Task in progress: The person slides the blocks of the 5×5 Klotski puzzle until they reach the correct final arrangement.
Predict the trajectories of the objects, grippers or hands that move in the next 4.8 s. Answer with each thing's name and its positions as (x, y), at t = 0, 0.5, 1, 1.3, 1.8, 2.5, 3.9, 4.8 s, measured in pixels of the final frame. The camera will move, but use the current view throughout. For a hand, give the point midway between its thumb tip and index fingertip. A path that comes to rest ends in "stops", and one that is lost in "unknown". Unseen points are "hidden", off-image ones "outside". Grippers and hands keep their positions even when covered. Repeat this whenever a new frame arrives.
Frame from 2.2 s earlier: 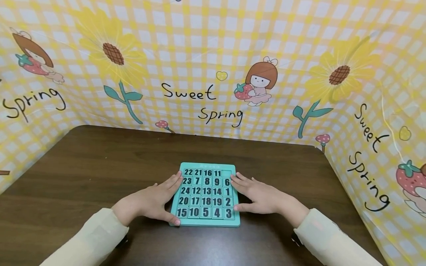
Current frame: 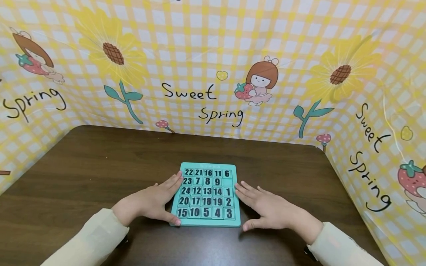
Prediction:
teal tile number 1: (228, 192) (228, 192) (228, 191) (228, 191) (228, 187) (227, 182) stops

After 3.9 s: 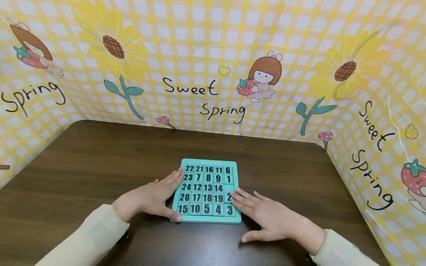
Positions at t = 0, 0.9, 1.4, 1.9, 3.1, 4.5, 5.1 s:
teal tile number 3: (230, 211) (230, 211) (230, 211) (229, 210) hidden (229, 198) (229, 198)
teal tile number 4: (218, 210) (218, 210) (218, 210) (218, 210) (218, 210) (226, 210) (229, 210)

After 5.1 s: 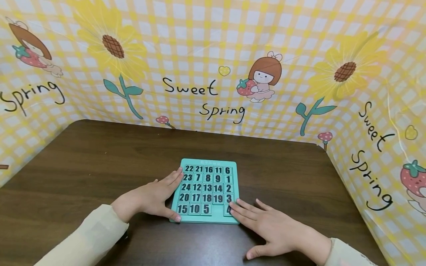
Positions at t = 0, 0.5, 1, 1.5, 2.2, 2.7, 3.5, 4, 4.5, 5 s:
teal tile number 10: (194, 209) (194, 209) (194, 209) (194, 209) (194, 209) (194, 209) (195, 209) (199, 209) (204, 209) (206, 209)
right hand: (230, 229) (213, 229) unknown

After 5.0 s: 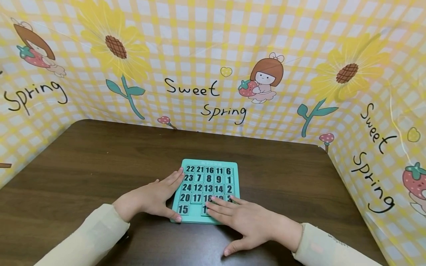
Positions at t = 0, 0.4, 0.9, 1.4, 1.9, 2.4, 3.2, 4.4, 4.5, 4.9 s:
teal tile number 15: (183, 210) (183, 210) hidden hidden hidden (195, 210) stops
teal tile number 20: (185, 198) (185, 198) (185, 198) (185, 198) (185, 198) (185, 198) (184, 198) (183, 209) stops
right hand: (207, 228) (198, 227) unknown

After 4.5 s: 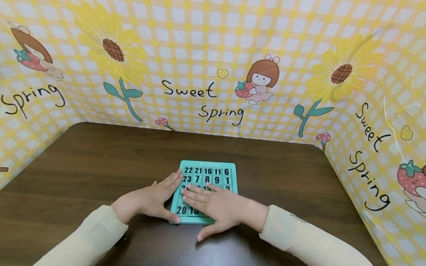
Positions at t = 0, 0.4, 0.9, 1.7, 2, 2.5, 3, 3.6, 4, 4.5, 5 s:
teal tile number 24: (184, 188) (184, 188) (184, 192) (183, 197) stops
teal tile number 23: (187, 179) (187, 179) (187, 179) (187, 179) (187, 179) (187, 179) hidden hidden hidden hidden (185, 189)

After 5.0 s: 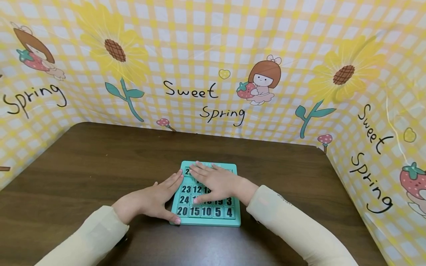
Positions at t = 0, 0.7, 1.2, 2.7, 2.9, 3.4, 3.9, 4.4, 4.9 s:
teal tile number 16: (208, 172) (208, 172) (208, 172) (208, 172) (208, 172) (208, 172) (208, 172) (204, 172) (200, 171)

